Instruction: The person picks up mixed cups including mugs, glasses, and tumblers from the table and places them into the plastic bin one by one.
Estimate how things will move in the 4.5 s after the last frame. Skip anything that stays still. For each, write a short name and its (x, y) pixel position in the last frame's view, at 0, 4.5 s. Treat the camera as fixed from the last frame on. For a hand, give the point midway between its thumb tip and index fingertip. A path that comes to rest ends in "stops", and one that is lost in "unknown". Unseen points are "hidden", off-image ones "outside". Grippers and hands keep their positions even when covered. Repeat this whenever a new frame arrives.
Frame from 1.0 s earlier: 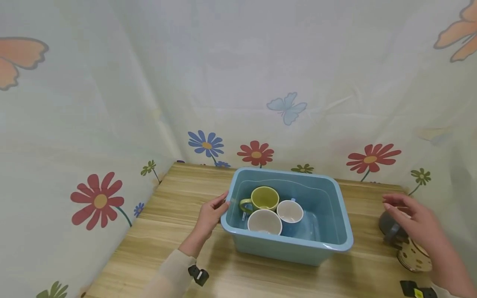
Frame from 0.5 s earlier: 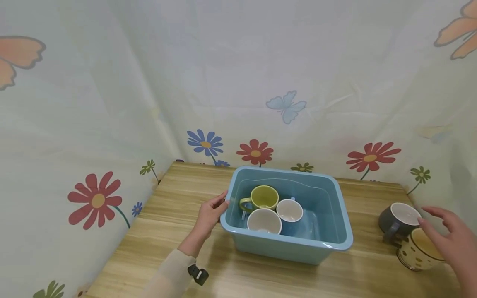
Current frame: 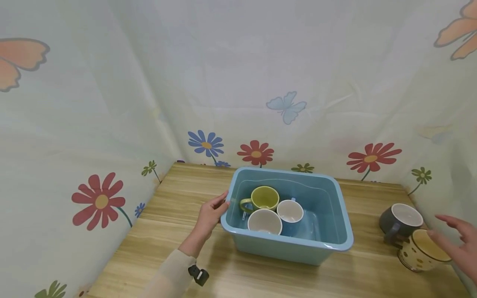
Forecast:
cream spotted mug: (423, 251) (416, 230)
right hand: (425, 217) (408, 217)

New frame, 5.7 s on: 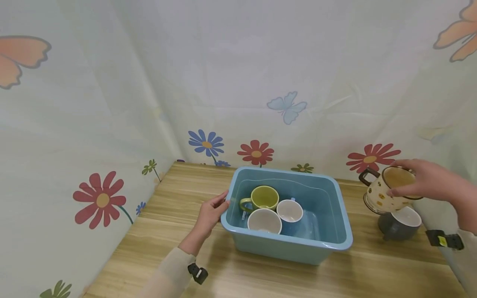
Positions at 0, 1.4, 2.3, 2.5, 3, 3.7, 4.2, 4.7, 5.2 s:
cream spotted mug: (391, 191) (341, 180) (324, 186) (322, 188) (318, 194) (319, 201) (318, 204) (317, 207) (315, 209)
right hand: (384, 178) (330, 169) (311, 174) (308, 176) (303, 184) (304, 191) (304, 194) (303, 198) (301, 201)

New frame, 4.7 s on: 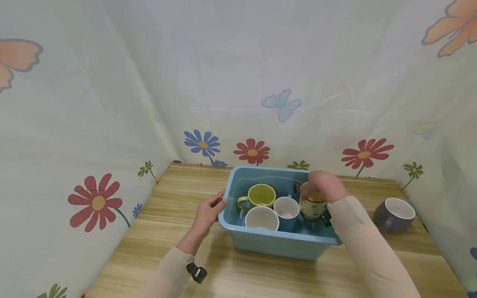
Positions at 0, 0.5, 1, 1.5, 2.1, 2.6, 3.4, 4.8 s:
cream spotted mug: (313, 203) (311, 205) (309, 208) stops
right hand: (300, 194) (297, 198) (296, 200) (298, 207) (297, 208) (300, 202) (298, 191) (329, 172)

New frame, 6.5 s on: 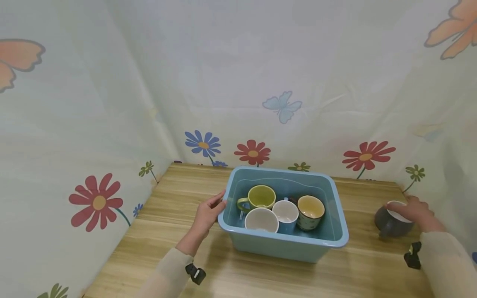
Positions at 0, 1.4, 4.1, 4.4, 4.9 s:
dark gray mug with white interior: (395, 219) (392, 220) (389, 184) (382, 180) (366, 174)
right hand: (390, 199) (391, 207) (384, 172) (374, 169) (357, 166)

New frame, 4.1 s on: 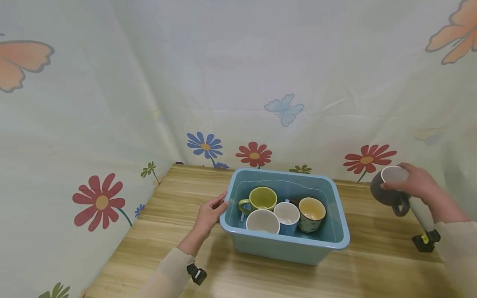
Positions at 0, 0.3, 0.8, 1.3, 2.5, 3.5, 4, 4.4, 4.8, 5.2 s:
dark gray mug with white interior: (390, 186) (383, 182) (367, 176) (346, 176) (307, 200) (302, 221) stops
right hand: (385, 175) (375, 172) (358, 168) (338, 166) (296, 191) (290, 217) stops

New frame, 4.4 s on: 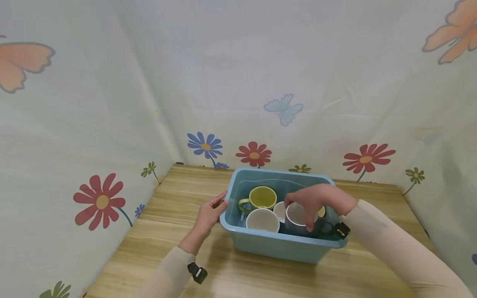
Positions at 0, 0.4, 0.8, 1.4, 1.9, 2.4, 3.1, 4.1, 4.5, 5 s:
right hand: (289, 218) (290, 218) (291, 219) (290, 223) (288, 225) (288, 226) (289, 226) (288, 226) (286, 229) (288, 231)

